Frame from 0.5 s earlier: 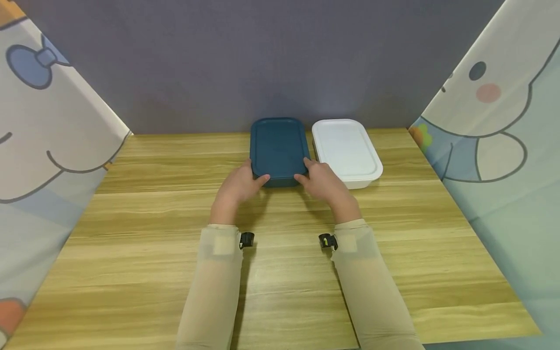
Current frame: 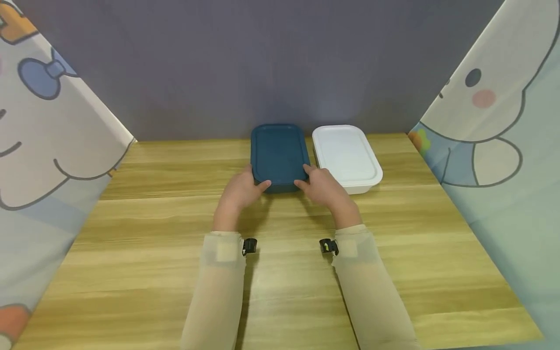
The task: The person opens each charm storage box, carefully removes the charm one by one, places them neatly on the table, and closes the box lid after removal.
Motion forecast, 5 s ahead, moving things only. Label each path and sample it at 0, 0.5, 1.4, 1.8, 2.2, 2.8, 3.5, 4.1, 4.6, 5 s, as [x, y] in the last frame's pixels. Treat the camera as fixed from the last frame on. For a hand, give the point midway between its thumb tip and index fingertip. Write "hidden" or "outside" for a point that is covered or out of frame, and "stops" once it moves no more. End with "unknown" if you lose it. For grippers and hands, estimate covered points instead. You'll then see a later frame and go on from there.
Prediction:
dark blue box lid: [280, 154] [278, 152] [278, 136] [276, 130] [268, 132] [252, 133] [214, 116] [211, 126] [211, 128] [212, 135]
left hand: [257, 172] [255, 169] [253, 157] [250, 153] [241, 156] [237, 149] [231, 137] [203, 137] [187, 131] [177, 139]
right hand: [299, 172] [298, 173] [306, 150] [309, 145] [297, 146] [277, 146] [232, 150] [221, 153] [245, 150] [248, 161]

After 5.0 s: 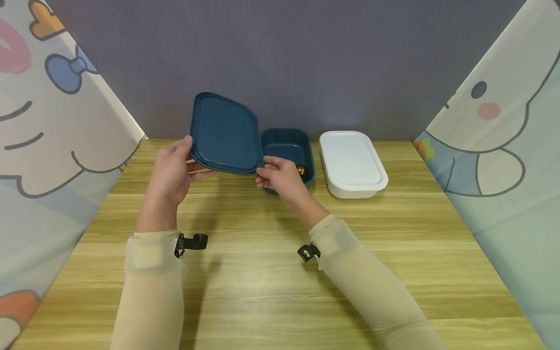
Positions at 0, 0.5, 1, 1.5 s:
dark blue box lid: [226, 133] [227, 142] [220, 151] [204, 168]
left hand: [192, 136] [192, 162] [185, 172] [164, 188]
right hand: [258, 161] [258, 166] [249, 173] [228, 190]

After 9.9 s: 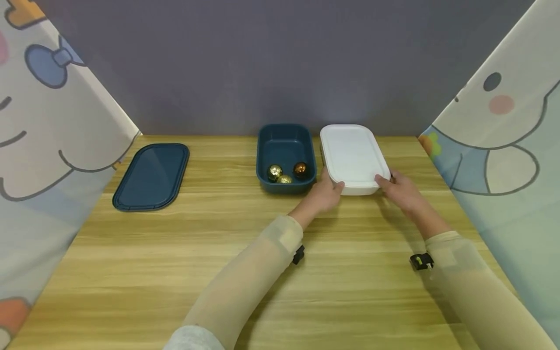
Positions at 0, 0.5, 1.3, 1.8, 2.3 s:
white box lid: [354, 155] [355, 155] [357, 150] [361, 147] [361, 134]
left hand: [336, 172] [333, 172] [335, 168] [339, 169] [338, 155]
right hand: [385, 171] [382, 171] [386, 168] [395, 160] [394, 150]

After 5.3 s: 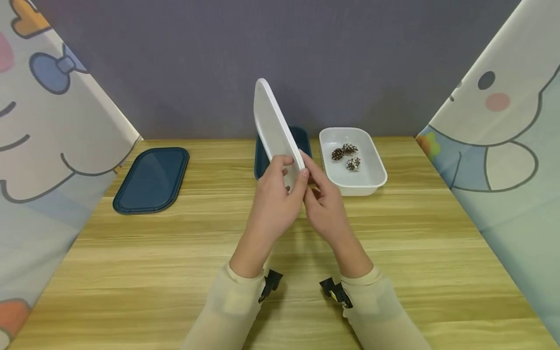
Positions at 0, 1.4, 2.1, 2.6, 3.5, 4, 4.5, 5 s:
white box lid: [277, 130] [279, 131] [255, 134] [234, 150] [220, 179] [216, 182] [213, 179] [212, 179]
left hand: [300, 165] [251, 153] [221, 171] [201, 188] [184, 207] [179, 204] [178, 205] [186, 209]
right hand: [300, 166] [314, 160] [285, 165] [262, 177] [240, 201] [233, 201] stops

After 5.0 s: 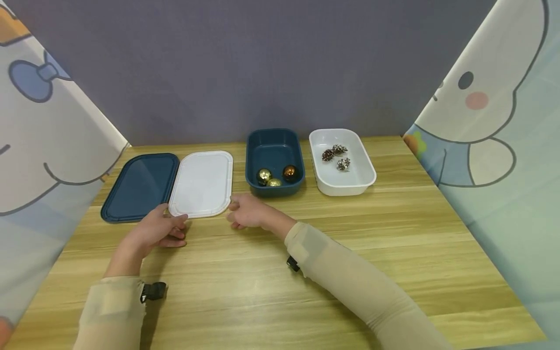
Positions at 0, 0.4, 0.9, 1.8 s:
left hand: [177, 215] [180, 217] [180, 215] [232, 186]
right hand: [223, 209] [227, 215] [238, 208] [277, 173]

